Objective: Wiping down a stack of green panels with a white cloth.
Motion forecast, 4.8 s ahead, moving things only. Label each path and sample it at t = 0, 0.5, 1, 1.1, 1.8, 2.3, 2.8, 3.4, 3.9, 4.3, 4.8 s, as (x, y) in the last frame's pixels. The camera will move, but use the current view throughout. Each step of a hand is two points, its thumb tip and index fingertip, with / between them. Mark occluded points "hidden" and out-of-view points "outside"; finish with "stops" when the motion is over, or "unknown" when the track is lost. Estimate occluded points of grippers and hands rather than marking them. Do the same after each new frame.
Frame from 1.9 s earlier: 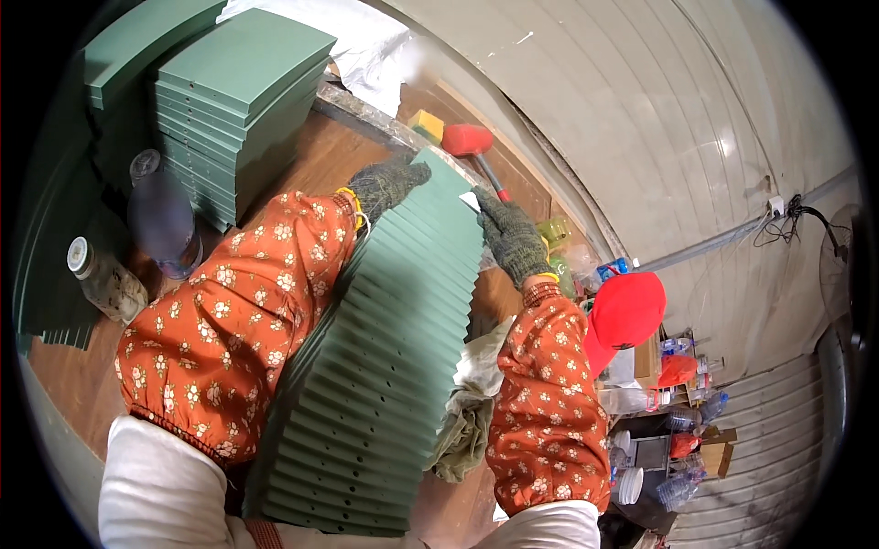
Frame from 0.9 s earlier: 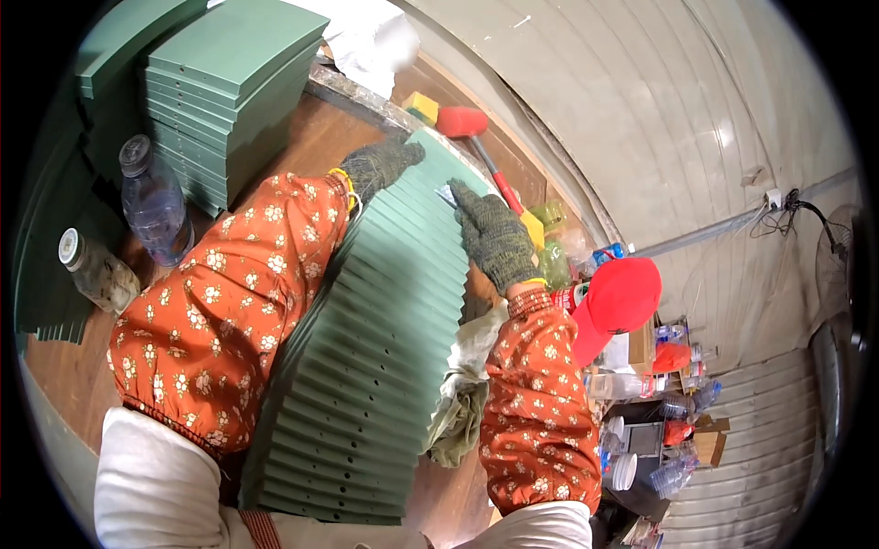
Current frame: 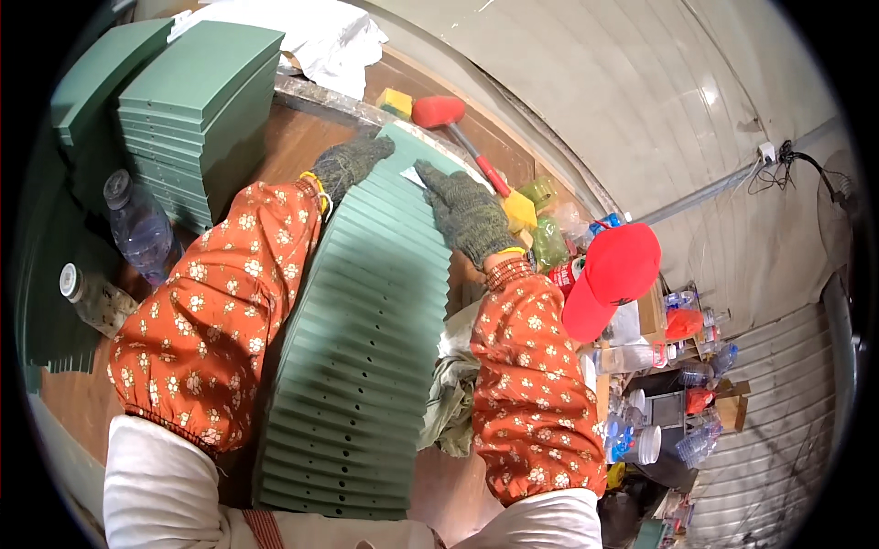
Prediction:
crumpled white wiping cloth: (449, 402) (449, 402) (449, 402) (449, 402) (449, 402) (496, 353) (405, 176) (424, 149) (439, 294) (387, 299) (418, 294)
thin metal scraper blade: (413, 176) (450, 170) (440, 158) (441, 159) (469, 325) (484, 430) stops
small clear bottle with white cap: (99, 302) (99, 302) (99, 302) (99, 302) (99, 302) (99, 302) (99, 302) (99, 302) (99, 302) (119, 297) (316, 281)
left hand: (402, 145)/(386, 143) (398, 147)/(383, 139) (391, 148)/(387, 136) (388, 148)/(386, 136) (378, 146)/(390, 139) (380, 151)/(390, 150) (384, 151)/(393, 153) (389, 159)/(394, 160) (145, 349)/(102, 315) (150, 305)/(123, 282) (272, 281)/(287, 206)
right hand: (430, 197)/(422, 169) (459, 187)/(459, 163) (449, 172)/(448, 149) (452, 176)/(451, 154) (492, 433)/(497, 406) (500, 376)/(518, 355) (425, 198)/(420, 164) (413, 174)/(419, 145) (448, 307)/(460, 261) (383, 334)/(394, 285) (414, 312)/(432, 261)

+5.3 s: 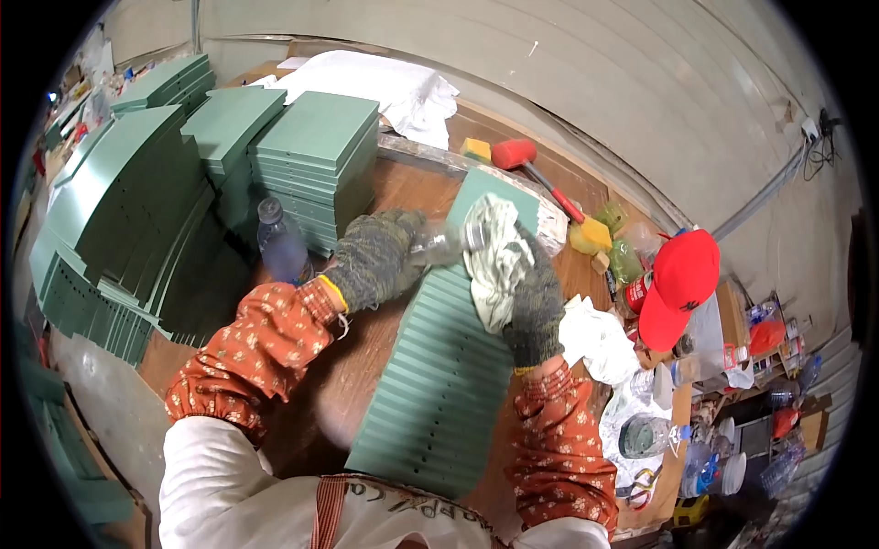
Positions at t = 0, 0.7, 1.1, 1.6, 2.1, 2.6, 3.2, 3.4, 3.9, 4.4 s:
crumpled white wiping cloth: (494, 257) (497, 205) (488, 192) (494, 189) (496, 192) (526, 341) (531, 395) stops
small clear bottle with white cap: (437, 244) (403, 186) stops
white sanding block: (663, 386) (663, 386) (663, 386) (663, 386) (663, 386) (663, 386) (673, 391) (664, 376) (683, 352) (519, 197)
left hand: (424, 259)/(424, 215) (429, 227)/(411, 216) (477, 220)/(485, 205) (483, 216)/(485, 205) (466, 226)/(469, 203) (444, 194)/(454, 195) (444, 194)/(452, 191) (437, 210)/(441, 204) (476, 200)/(489, 201) (482, 198)/(488, 192)
right hand: (519, 254)/(518, 226) (521, 230)/(506, 209) (512, 225)/(494, 202) (522, 229)/(513, 205) (514, 226)/(505, 211) (526, 377)/(536, 351) (641, 403)/(660, 392) (643, 390)/(667, 372) (666, 374)/(691, 346) (538, 232)/(522, 193)

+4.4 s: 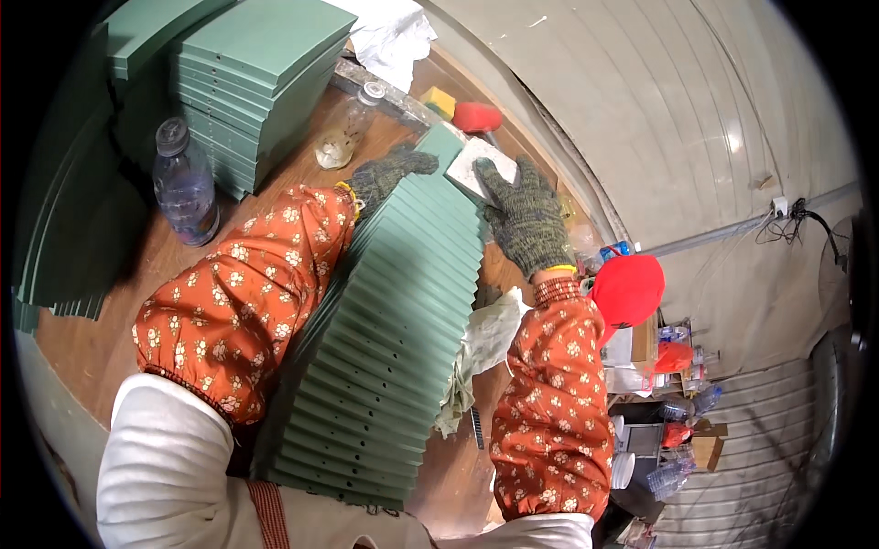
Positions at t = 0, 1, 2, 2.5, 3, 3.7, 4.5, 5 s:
white sanding block: (481, 167) (494, 177) (469, 142) (473, 154) (476, 165) (482, 168) (475, 164) (519, 198)
left hand: (438, 159)/(443, 151) (434, 163)/(432, 149) (438, 161)/(423, 147) (428, 160)/(420, 149) (436, 162)/(429, 148) (430, 161)/(433, 151) (431, 163)/(437, 154) (430, 161)/(435, 160)
right hand: (489, 212)/(484, 164) (501, 212)/(492, 172) (476, 180)/(478, 140) (479, 195)/(476, 147) (483, 208)/(477, 166) (486, 209)/(483, 166) (488, 198)/(484, 158) (509, 221)/(524, 190)

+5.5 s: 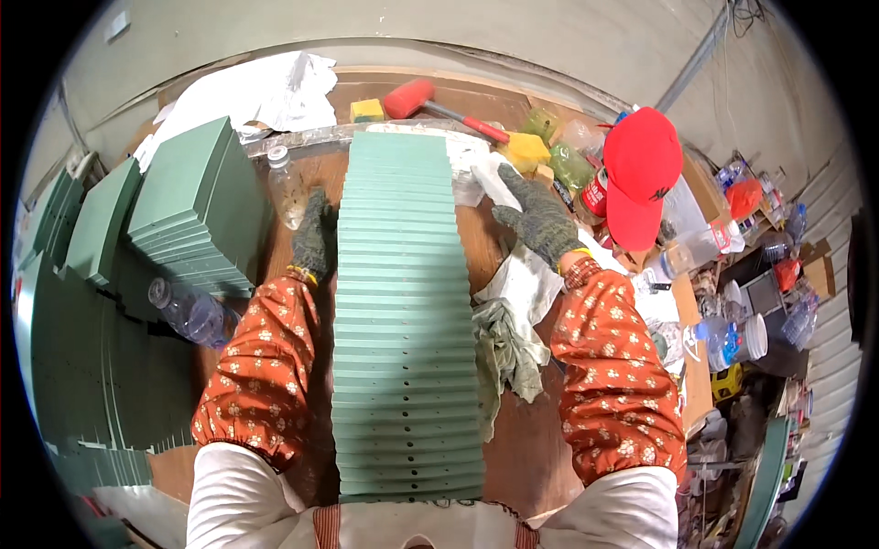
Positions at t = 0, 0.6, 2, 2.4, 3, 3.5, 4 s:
white sanding block: (497, 180) (503, 252) (473, 167) (475, 211) (489, 207) (510, 258) (509, 228)
left hand: (321, 198)/(334, 199) (326, 218)/(348, 216) (357, 222)/(362, 201) (342, 243)/(364, 215) (342, 245)/(365, 215) (347, 209)/(345, 187) (350, 228)/(364, 200)
right hand: (491, 214)/(497, 172) (490, 290)/(505, 240) (461, 191)/(469, 156) (454, 243)/(465, 198) (483, 242)/(481, 205) (493, 289)/(509, 246) (515, 265)/(520, 218)

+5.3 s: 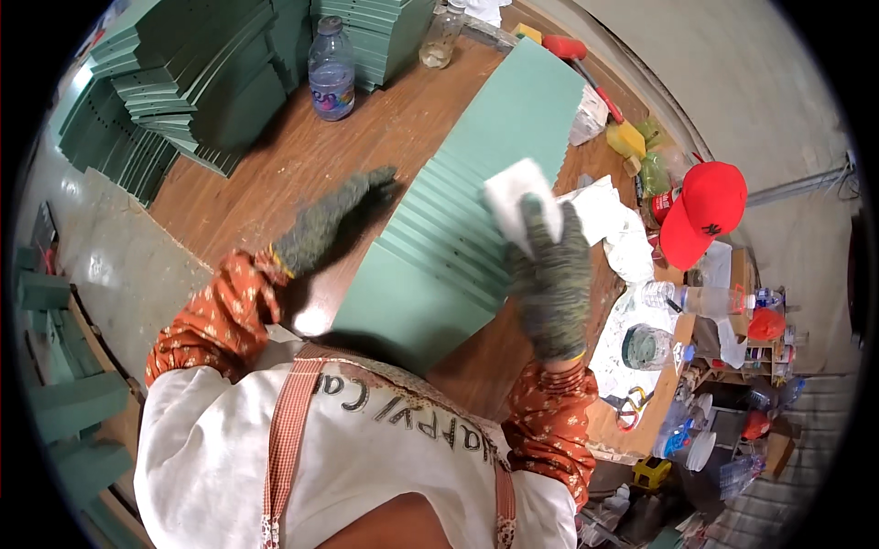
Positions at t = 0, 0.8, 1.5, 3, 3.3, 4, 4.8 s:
crumpled white wiping cloth: (543, 250) (543, 250) (543, 250) (539, 229) (563, 247) (485, 154) (538, 201)
bluish plastic bottle: (331, 70) (331, 70) (331, 70) (331, 70) (331, 70) (347, 62) (350, 72)
white sanding block: (522, 200) (593, 322) (613, 349) stops
left hand: (367, 201)/(383, 180) (372, 289)/(367, 241) (311, 290)/(313, 264) (499, 49)/(507, 52) (505, 102)/(510, 103) (367, 90)/(337, 52) (353, 106)/(316, 46)
right hand: (522, 251)/(530, 208) (574, 340)/(603, 324) (552, 302)/(585, 288) (520, 253)/(558, 225) (556, 265)/(578, 247) (491, 193)/(512, 143) (553, 200)/(561, 180)

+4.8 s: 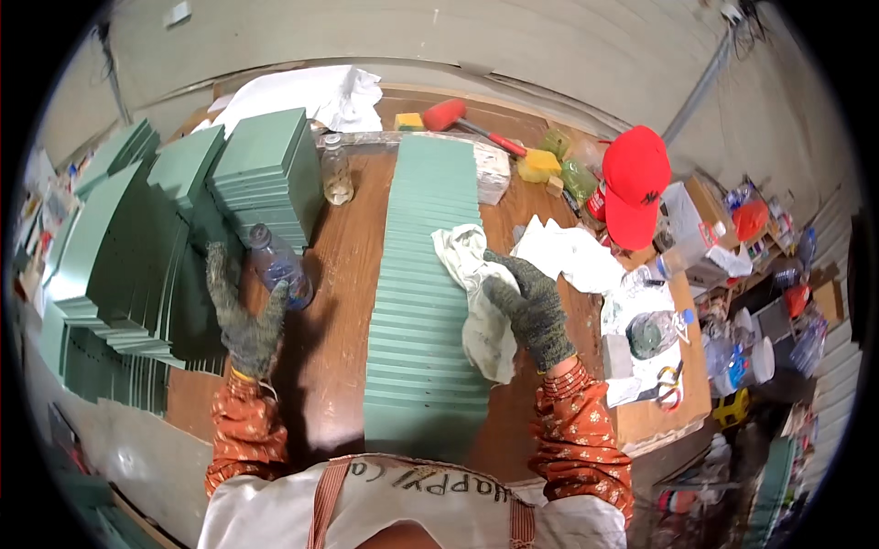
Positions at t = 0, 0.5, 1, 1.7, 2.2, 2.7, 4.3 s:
crumpled white wiping cloth: (477, 292) (521, 323) (553, 337) (555, 326) (445, 295) (513, 262) (510, 309)
bluish plastic bottle: (280, 268) (280, 268) (280, 268) (280, 268) (280, 268) (382, 230) (448, 179)
left hand: (293, 284)/(237, 245) (475, 246)/(493, 224) (562, 273)/(565, 259) (542, 344)/(555, 278) (309, 286)/(252, 254) (377, 234)/(372, 190) (477, 225)/(498, 198)
right hand: (490, 282)/(490, 258) (566, 320)/(552, 313) (553, 331)/(557, 304) (568, 334)/(574, 284) (452, 321)/(455, 264) (535, 246)/(516, 232) (539, 277)/(509, 263)

